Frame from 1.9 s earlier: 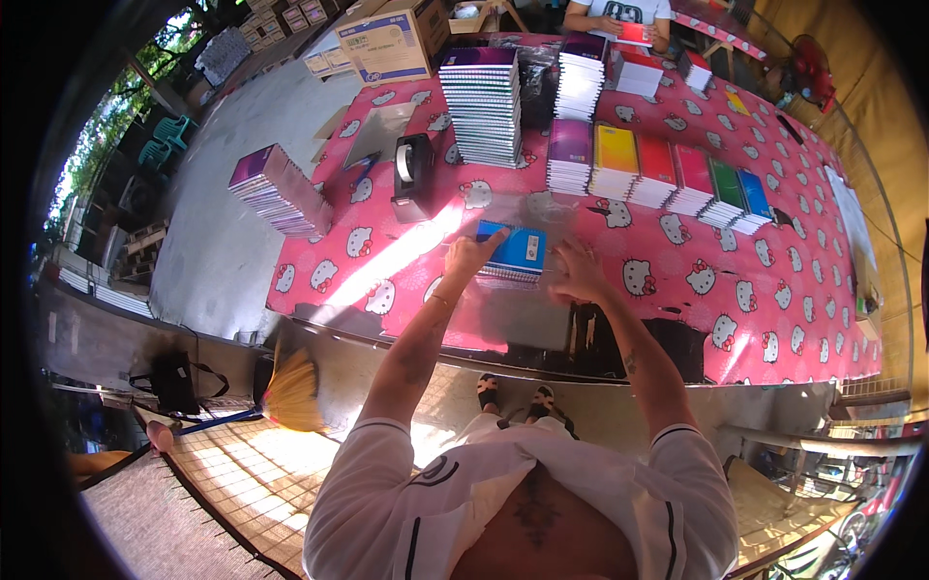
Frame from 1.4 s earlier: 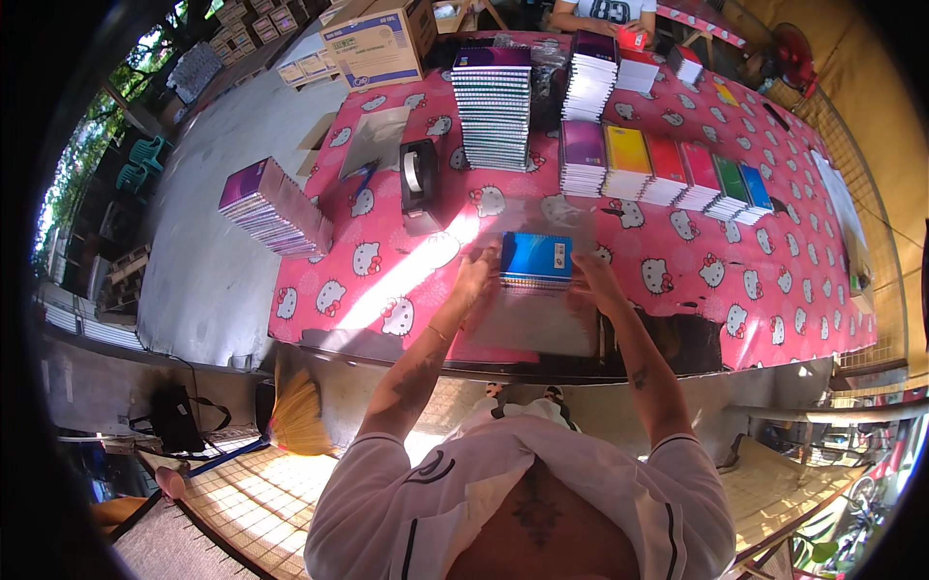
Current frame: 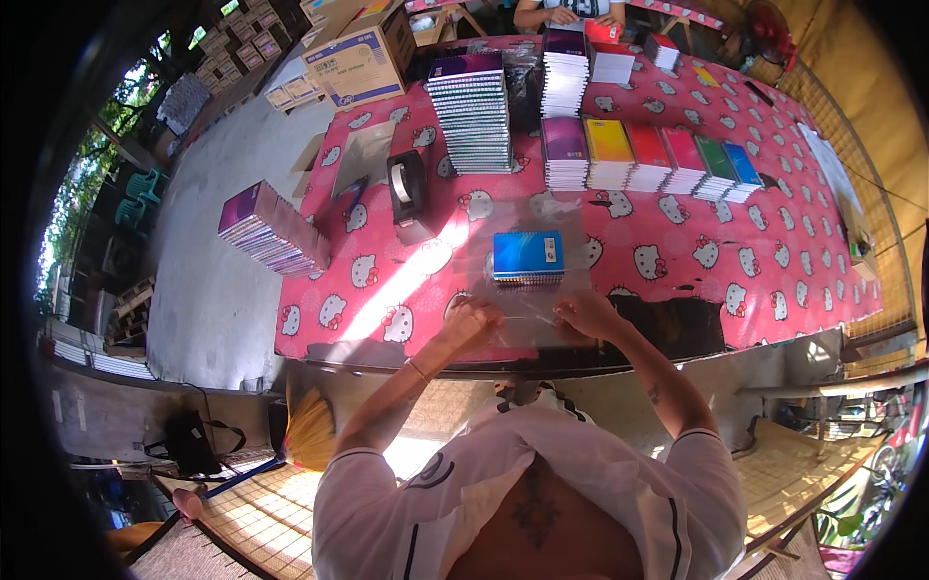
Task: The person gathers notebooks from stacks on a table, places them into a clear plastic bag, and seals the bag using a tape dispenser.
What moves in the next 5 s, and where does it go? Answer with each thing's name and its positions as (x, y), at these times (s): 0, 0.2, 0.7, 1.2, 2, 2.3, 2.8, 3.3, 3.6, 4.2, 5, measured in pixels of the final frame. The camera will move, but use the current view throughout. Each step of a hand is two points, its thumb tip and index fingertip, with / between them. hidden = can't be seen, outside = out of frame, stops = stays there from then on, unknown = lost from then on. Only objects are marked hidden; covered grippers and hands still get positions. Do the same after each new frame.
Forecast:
clear plastic wrapper: (525, 306) (521, 299) (528, 248) (535, 241) (526, 237) (515, 244) (531, 252) (529, 257) (528, 256) (527, 254) (538, 240)
left hand: (497, 327)/(497, 315) (473, 287)/(479, 280) (511, 211)/(509, 209) (527, 214)/(522, 209) (531, 265)/(529, 259) (536, 276)/(535, 254) (532, 274)/(524, 251) (405, 220)/(406, 219) (409, 242)/(408, 242) (528, 269)/(501, 270) (452, 223)/(444, 213)
right hand: (557, 317)/(557, 311) (566, 285)/(565, 273) (505, 302)/(508, 269) (513, 299)/(509, 269) (514, 291)/(516, 269) (520, 242)/(515, 225) (548, 286)/(546, 254) (550, 289)/(547, 260) (551, 288)/(550, 263) (541, 288)/(537, 258) (548, 210)/(553, 202)

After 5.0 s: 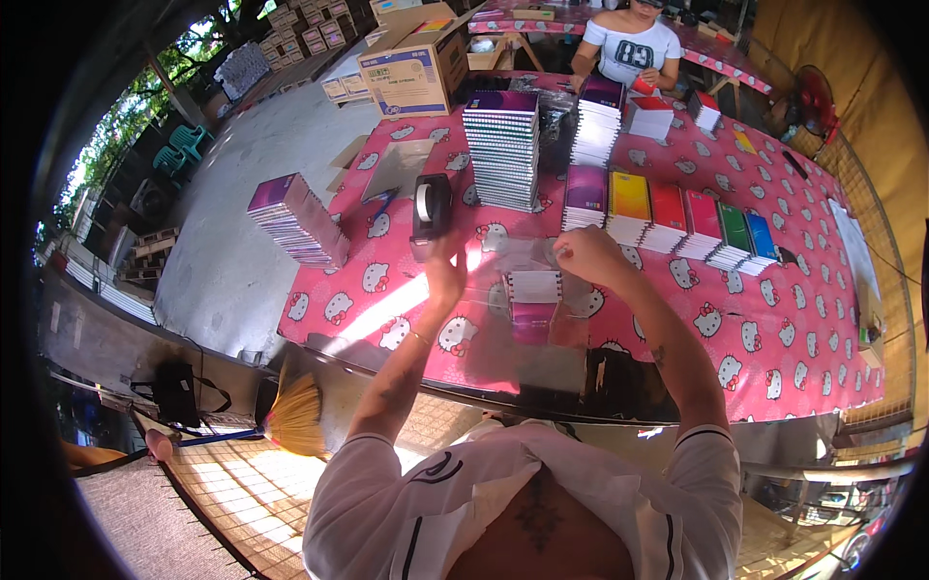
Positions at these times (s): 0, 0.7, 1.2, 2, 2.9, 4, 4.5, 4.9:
bundle of small spiral notebooks: (534, 300) (526, 306) (522, 296) (524, 307) (531, 310) (531, 312) (529, 330) (539, 316)
clear plastic wrapper: (534, 281) (519, 287) (518, 270) (524, 288) (534, 283) (535, 290) (531, 324) (541, 303)
left hand: (458, 251)/(452, 240) (419, 258)/(422, 254) (496, 275)/(503, 269) (520, 295)/(522, 265) (516, 274)/(507, 254) (529, 277)/(530, 269) (543, 313)/(539, 263) (513, 317)/(506, 278)
right hand: (548, 254)/(556, 246) (503, 302)/(510, 280) (537, 267)/(549, 255) (535, 294)/(532, 261) (542, 290)/(550, 270) (540, 294)/(548, 270) (537, 338)/(529, 333) (539, 332)/(539, 303)

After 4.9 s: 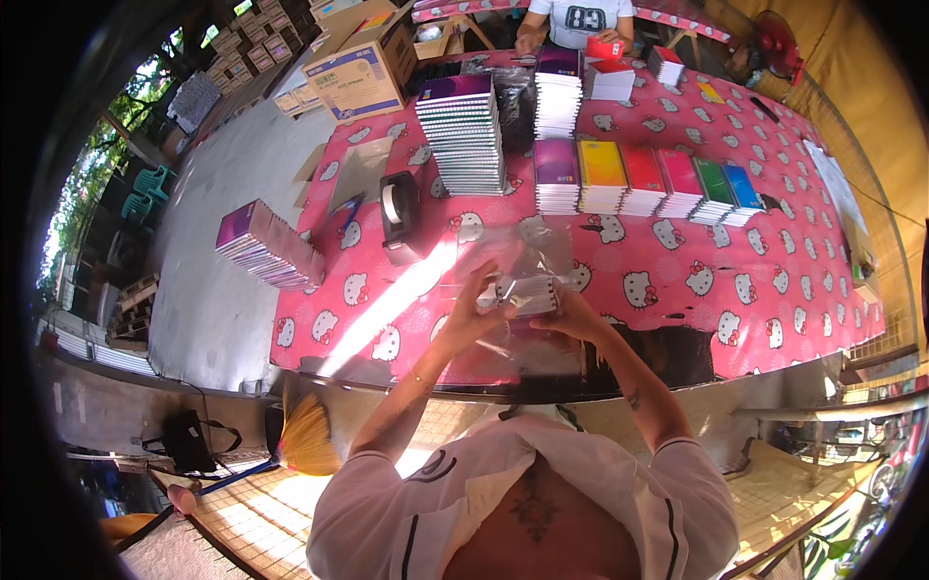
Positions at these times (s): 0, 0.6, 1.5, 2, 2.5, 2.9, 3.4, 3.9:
bundle of small spiral notebooks: (531, 300) (517, 310) (524, 304) (519, 309) (520, 312) (520, 322) (523, 318) (528, 315)
clear plastic wrapper: (531, 287) (512, 296) (523, 294) (517, 290) (512, 295) (517, 308) (521, 298) (528, 303)
left hand: (504, 307)/(491, 267) (398, 240)/(399, 238) (489, 291)/(496, 285) (516, 278)/(486, 229) (500, 299)/(494, 261) (512, 325)/(519, 303) (514, 299)/(507, 273) (510, 317)/(520, 287)
right hand: (533, 317)/(529, 288) (512, 314)/(510, 289) (552, 309)/(558, 275) (529, 311)/(524, 275) (518, 292)/(509, 272) (532, 321)/(527, 312) (529, 305)/(534, 281) (527, 319)/(531, 285)

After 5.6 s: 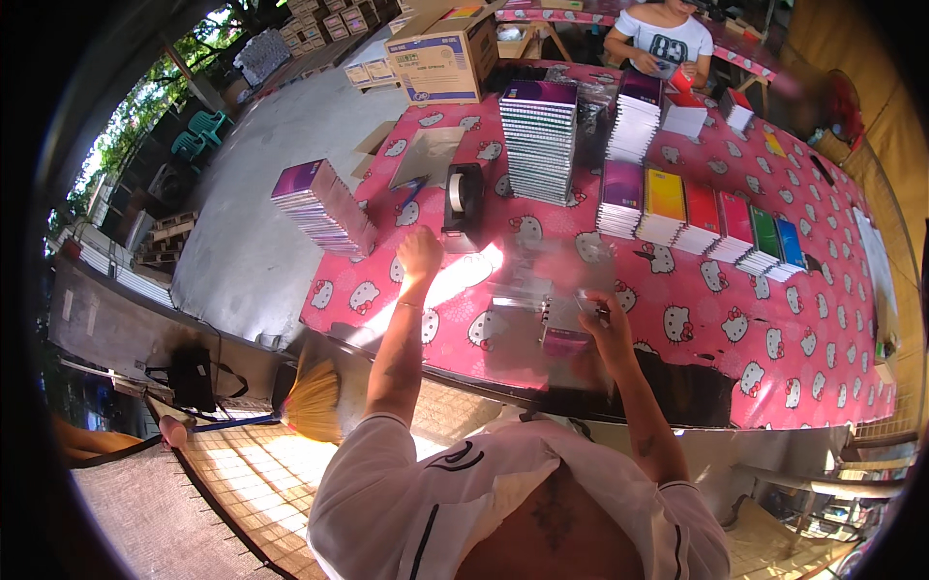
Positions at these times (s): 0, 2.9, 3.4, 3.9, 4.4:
blue notebook: hidden hidden (812, 236) (815, 307) (806, 319)
blue notebook: (790, 244) (790, 244) (759, 274) (752, 311) (737, 342)
left hand: (446, 239)/(441, 240) outside (757, 259)/(739, 250) (722, 327)/(727, 305) (693, 233)/(706, 214)

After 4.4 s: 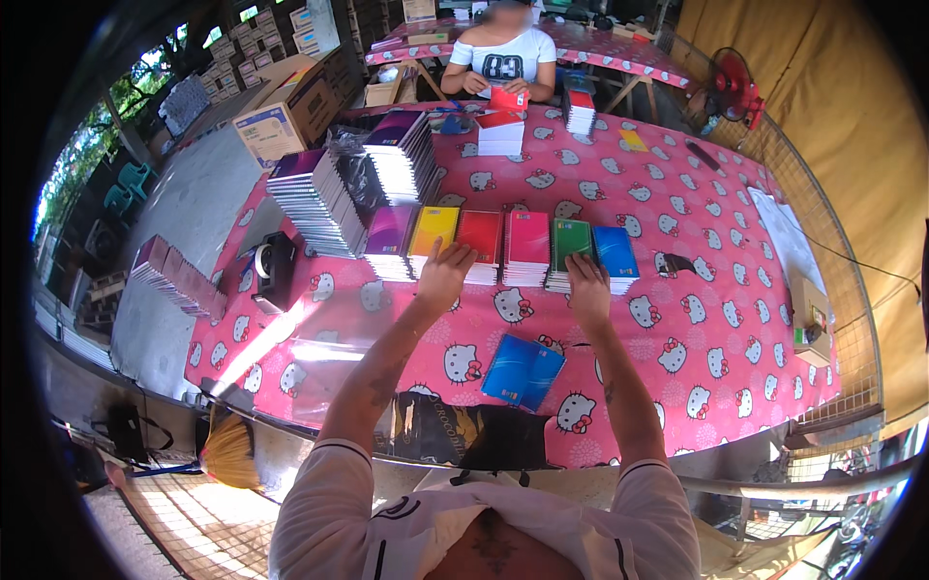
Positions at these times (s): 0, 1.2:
red notebook: (478, 235) (541, 363)
green notebook: (572, 244) (552, 383)
left hand: (462, 271)/(473, 248) (528, 294)/(522, 269)

